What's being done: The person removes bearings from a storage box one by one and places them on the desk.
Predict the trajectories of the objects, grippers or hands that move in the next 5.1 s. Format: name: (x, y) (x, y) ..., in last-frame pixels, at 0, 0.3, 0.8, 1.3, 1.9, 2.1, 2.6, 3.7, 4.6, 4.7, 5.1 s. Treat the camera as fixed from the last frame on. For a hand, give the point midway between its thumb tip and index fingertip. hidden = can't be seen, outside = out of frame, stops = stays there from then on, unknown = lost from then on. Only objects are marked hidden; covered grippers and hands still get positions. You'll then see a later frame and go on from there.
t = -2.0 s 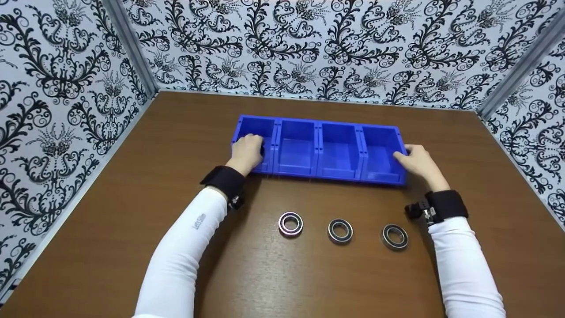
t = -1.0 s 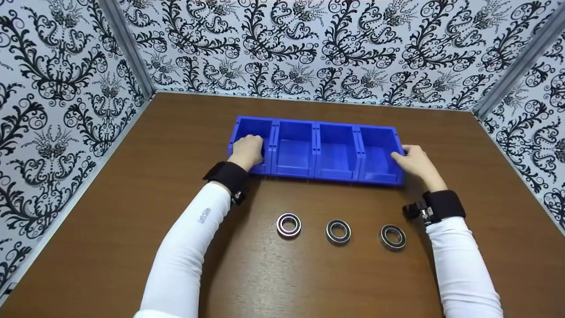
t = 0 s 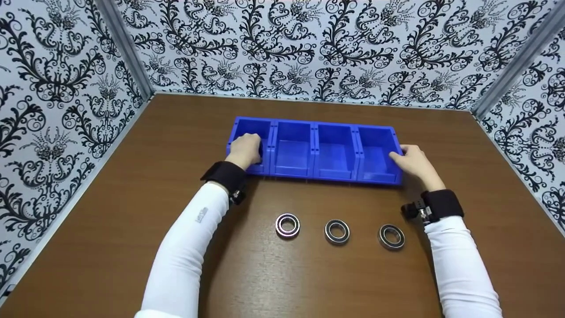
black and silver ball bearing: (260, 150) (259, 149) (259, 147) (259, 146) (260, 145) (260, 144) (260, 143) (259, 139) stops
left hand: (258, 154) (257, 155) (259, 155) (260, 154) (263, 150) (262, 150) (262, 148) stops

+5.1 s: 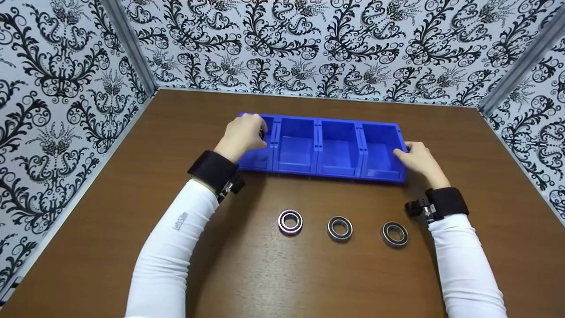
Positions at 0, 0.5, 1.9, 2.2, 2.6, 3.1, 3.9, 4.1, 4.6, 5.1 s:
black and silver ball bearing: (261, 134) (260, 135) (254, 145) (253, 148) (252, 152) (250, 157) (248, 165) (247, 167) (247, 174) (246, 180)
left hand: (265, 140) (263, 141) (258, 154) (258, 157) (257, 159) (255, 164) (252, 173) (252, 174) (251, 182) (251, 187)

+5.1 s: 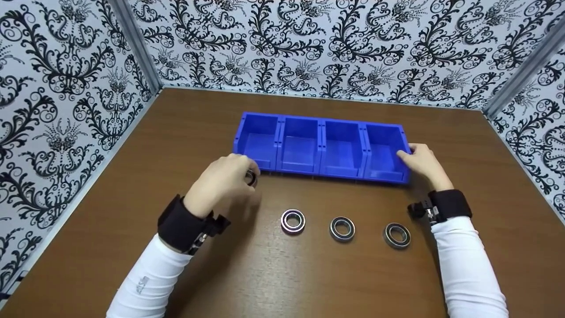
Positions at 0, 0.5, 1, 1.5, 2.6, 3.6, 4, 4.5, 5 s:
black and silver ball bearing: (250, 178) (249, 185) (249, 188) (245, 195) (244, 206) (244, 212) stops
left hand: (254, 186) (254, 194) (253, 199) (250, 203) (249, 213) (249, 222) stops

